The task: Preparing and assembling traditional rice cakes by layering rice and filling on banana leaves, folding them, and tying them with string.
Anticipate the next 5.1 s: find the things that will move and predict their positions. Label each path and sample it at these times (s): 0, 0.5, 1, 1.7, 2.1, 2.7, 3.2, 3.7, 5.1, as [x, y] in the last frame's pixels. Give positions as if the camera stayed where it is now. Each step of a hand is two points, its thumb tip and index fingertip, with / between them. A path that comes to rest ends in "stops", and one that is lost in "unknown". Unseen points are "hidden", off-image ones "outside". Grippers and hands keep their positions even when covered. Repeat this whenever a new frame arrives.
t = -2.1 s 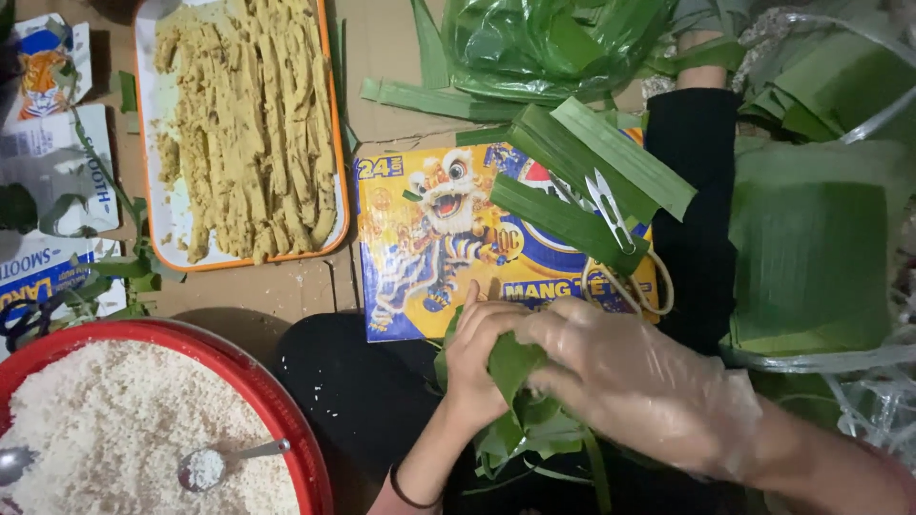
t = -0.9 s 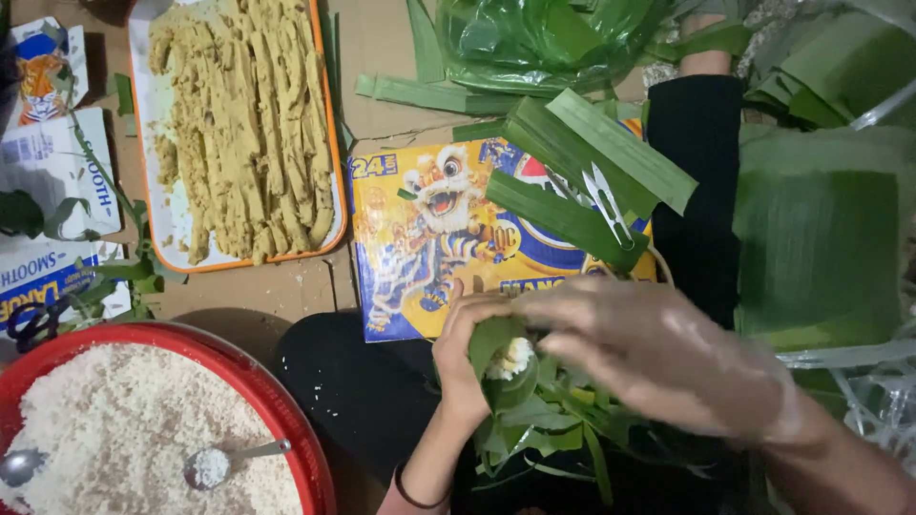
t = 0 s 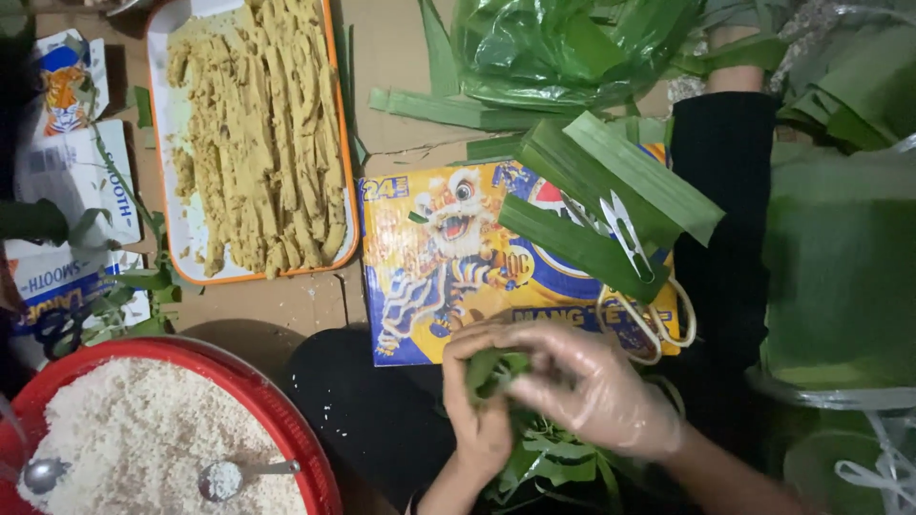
banana-leaf wrapped rice cake: [495, 376] [493, 389] [501, 364] [494, 354] [479, 357] [474, 365] [500, 366] stops
dark green banana leaf strip: [578, 246] [578, 246] [578, 246] [559, 241] [514, 373] [502, 369] [498, 361] [498, 363] hidden
pale green banana leaf strip: [644, 176] [644, 176] [644, 176] [644, 176] [644, 176] [644, 176] [644, 176] [632, 161] [525, 366]
left hand: [503, 381]/[500, 341] [493, 413]/[506, 369] [489, 383]/[505, 339] [485, 363]/[481, 324] [488, 371]/[481, 332] [492, 376]/[485, 343] [486, 388]/[460, 309] [520, 376]/[513, 338] [496, 390]/[553, 354]
right hand: [524, 395]/[498, 341] [531, 402]/[487, 374] [514, 378]/[482, 362] [573, 256]/[572, 232] [521, 400]/[539, 292] [507, 403]/[499, 342] [516, 390]/[486, 333] [677, 181]/[682, 158] [547, 431]/[517, 367]

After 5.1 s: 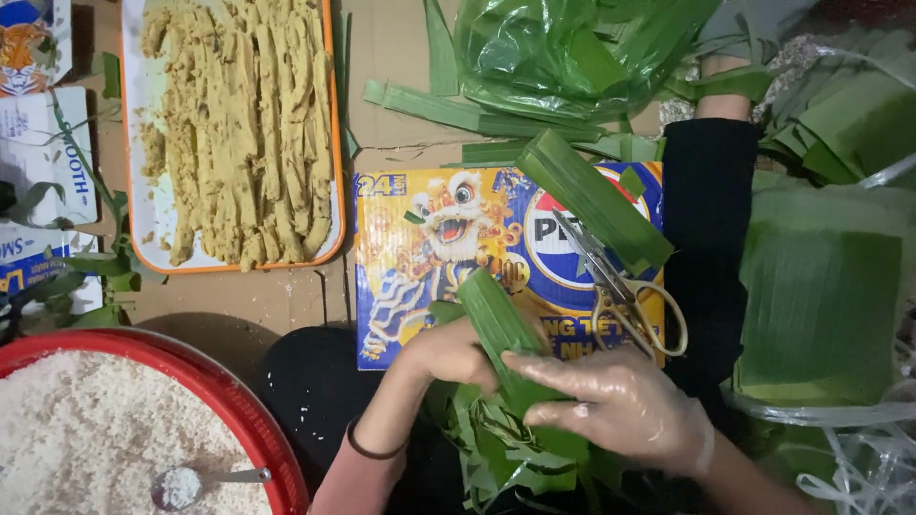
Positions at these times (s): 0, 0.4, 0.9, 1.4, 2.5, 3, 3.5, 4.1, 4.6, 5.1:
pale green banana leaf strip: [521, 360] [507, 360] [495, 370] [516, 374] [504, 368] [504, 371] [495, 371] [493, 367] [497, 361] [508, 366]
clear plastic string: hidden hidden hidden hidden [844, 508] [592, 307] [559, 370] [785, 333] [576, 382] [593, 390]
left hand: [484, 387]/[541, 353] [482, 387]/[522, 344] [551, 401]/[525, 319] [554, 375]/[533, 341] [546, 383]/[529, 331] [539, 393]/[522, 335] [534, 390]/[518, 337] [534, 381]/[517, 336] [536, 384]/[519, 330] [550, 381]/[527, 333]
right hand: [537, 427]/[511, 363] [530, 412]/[497, 355] [505, 383]/[491, 340] [703, 457]/[718, 442] outside [652, 312]/[633, 288] [610, 430]/[619, 404] [839, 344]/[854, 328] [611, 496]/[588, 473] [606, 446]/[598, 439]

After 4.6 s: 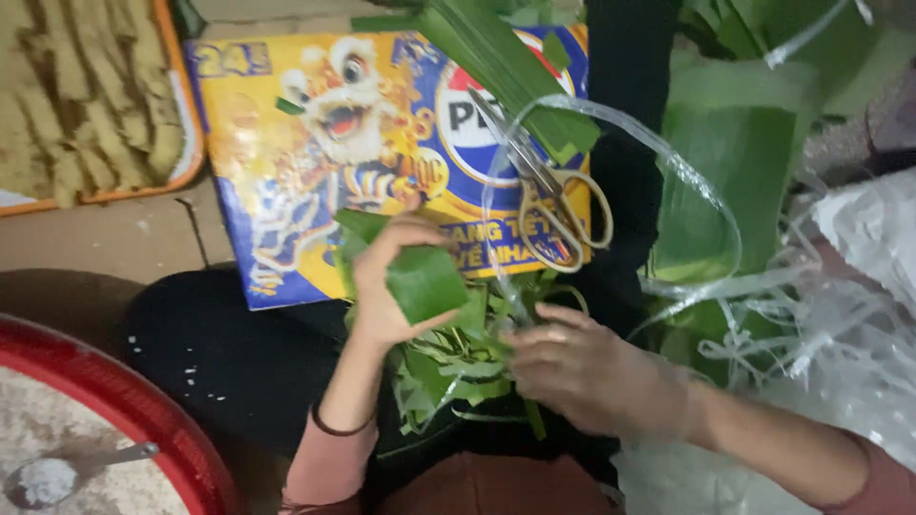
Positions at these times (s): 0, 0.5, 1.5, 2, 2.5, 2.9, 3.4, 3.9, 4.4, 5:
banana-leaf wrapped rice cake: [415, 278] [425, 279] [428, 275] [433, 282] [432, 276] [430, 275] [459, 273] [445, 250] [440, 263] [440, 268]
pale green banana leaf strip: [425, 283] [442, 286] [447, 279] [450, 288] [451, 280] [448, 278] [479, 269] [464, 240] [448, 261] [438, 256]
clear plastic string: [508, 293] [523, 298] [494, 182] [501, 185] [420, 229] [509, 216] [448, 241] [434, 285] [483, 285] [437, 299]
left hand: [469, 302]/[446, 245] [485, 296]/[456, 247] [482, 290]/[442, 204] [483, 288]/[461, 247] [480, 283]/[449, 226] [481, 276]/[460, 235] [489, 280]/[469, 236] [478, 290]/[458, 216] [486, 263]/[442, 224] [463, 284]/[405, 216]
right hand: [549, 396]/[525, 380] [539, 350]/[531, 345] [524, 191]/[519, 167] [479, 156]/[489, 116] [482, 229]/[455, 219] [515, 303]/[495, 296] [456, 217]/[444, 217] [480, 350]/[468, 316] [493, 261]/[495, 214] [425, 318]/[426, 301]

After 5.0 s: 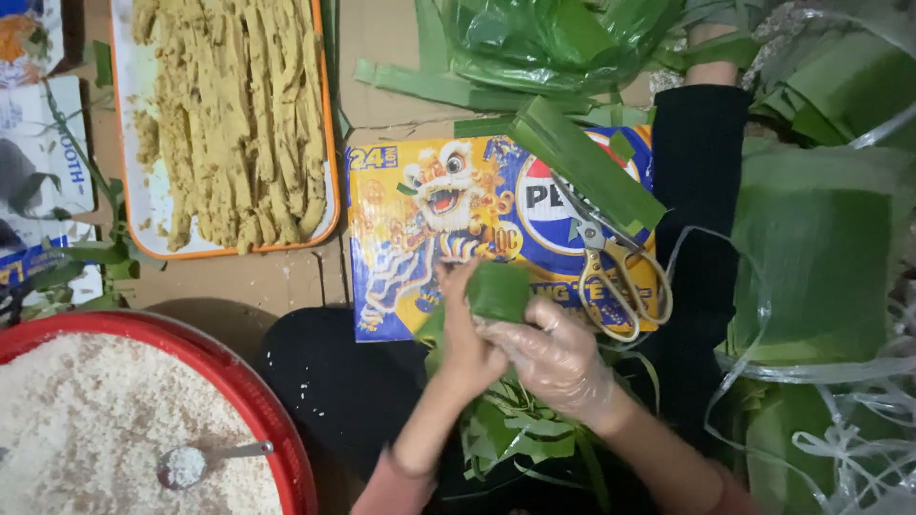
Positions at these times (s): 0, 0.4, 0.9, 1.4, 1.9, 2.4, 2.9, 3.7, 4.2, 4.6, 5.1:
banana-leaf wrapped rice cake: [495, 296] [502, 316] [491, 294] [496, 294] [509, 293] stops
clear plastic string: [494, 326] [488, 331] [475, 300] [484, 378] [466, 352] [453, 289] [470, 303] [485, 318] [482, 293] [485, 308] [485, 308]
left hand: [519, 319]/[475, 258] [493, 336]/[492, 311] [462, 317]/[461, 311] [482, 343]/[478, 319] [440, 305]/[438, 290] [465, 309]/[470, 306] [467, 323]/[465, 315] [464, 333]/[463, 315] [478, 340]/[477, 319] [478, 342]/[478, 325] [485, 348]/[482, 326]
right hand: [481, 337]/[484, 325] [485, 349]/[484, 361] [472, 319]/[477, 310] [477, 330]/[469, 331] [485, 369]/[472, 371] [467, 315]/[450, 290] [485, 300]/[462, 294] [479, 339]/[484, 325] [483, 328]/[485, 315] [484, 343]/[475, 347] [487, 335]/[479, 337]

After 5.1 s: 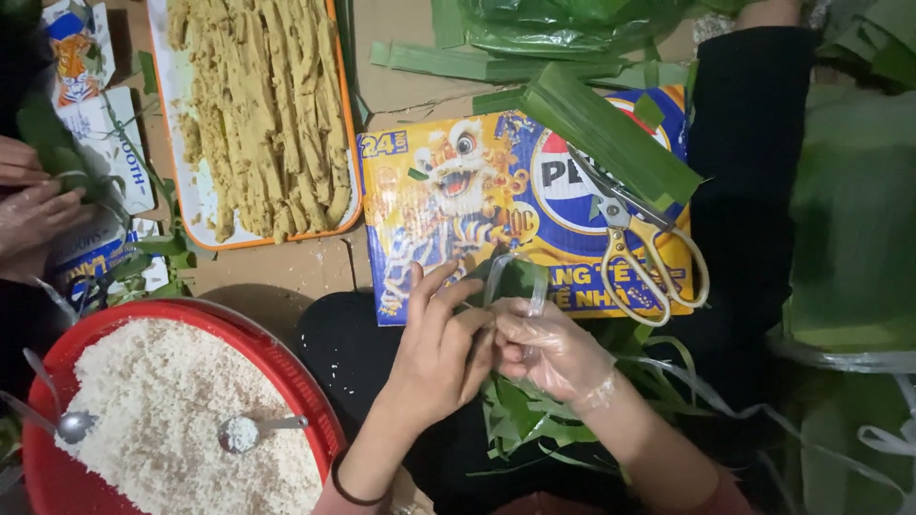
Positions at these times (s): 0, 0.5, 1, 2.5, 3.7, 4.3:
banana-leaf wrapped rice cake: [494, 286] [494, 286] [471, 281] stops
clear plastic string: [504, 293] [492, 312] [554, 354] [422, 423] [544, 412] [553, 414]
small silver thread snips: hidden hidden [604, 195] [428, 330] [590, 219] [590, 219]
left hand: [495, 335]/[488, 314] [429, 302]/[431, 297] [464, 300]/[465, 274] [409, 372]/[399, 367] [542, 430]/[545, 406] [535, 426]/[527, 420]
right hand: [505, 321]/[498, 323] [511, 358]/[505, 355] [605, 197]/[610, 188] [422, 331]/[427, 320] [554, 433]/[546, 430] [574, 431]/[573, 428]

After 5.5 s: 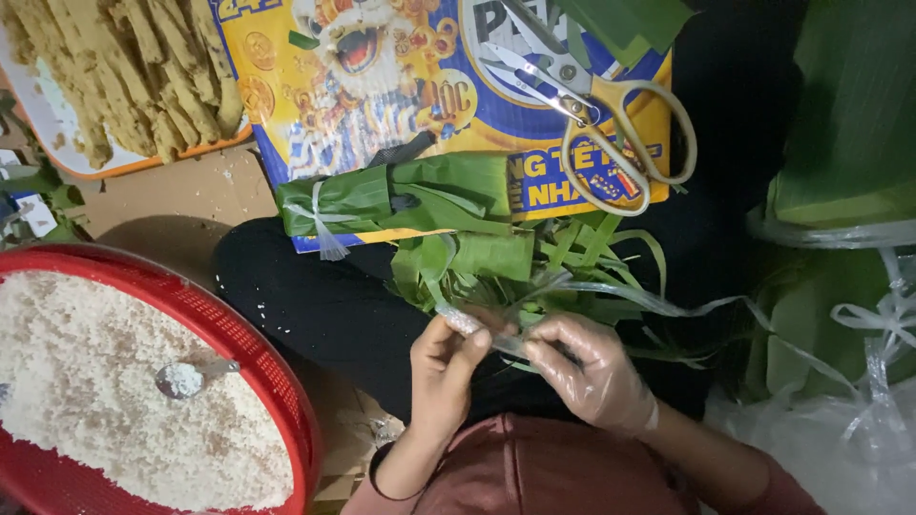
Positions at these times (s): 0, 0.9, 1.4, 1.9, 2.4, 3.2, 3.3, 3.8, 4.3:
banana-leaf wrapped rice cake: [394, 197] [394, 197] [394, 197] [394, 197] [394, 197] [394, 197] [394, 197] [394, 197] [394, 249]
clear plastic string: [501, 340] [516, 350] [522, 345] [497, 354] [506, 341] [460, 388] [460, 372] [584, 328] [596, 346]
left hand: [486, 339]/[484, 334] [513, 363]/[506, 349] [513, 363]/[507, 357] [387, 317]/[403, 302] [498, 341]/[509, 327] [119, 358]/[158, 349] [90, 361]/[135, 351] [390, 303]/[355, 250] [436, 263]/[437, 206]
right hand: [531, 352]/[533, 350] [527, 360]/[527, 351] [530, 344]/[529, 340] [522, 377]/[517, 373] [516, 368]/[511, 360] [761, 426]/[751, 438] [789, 401]/[782, 407] [867, 295]/[878, 267] [613, 185]/[652, 156]

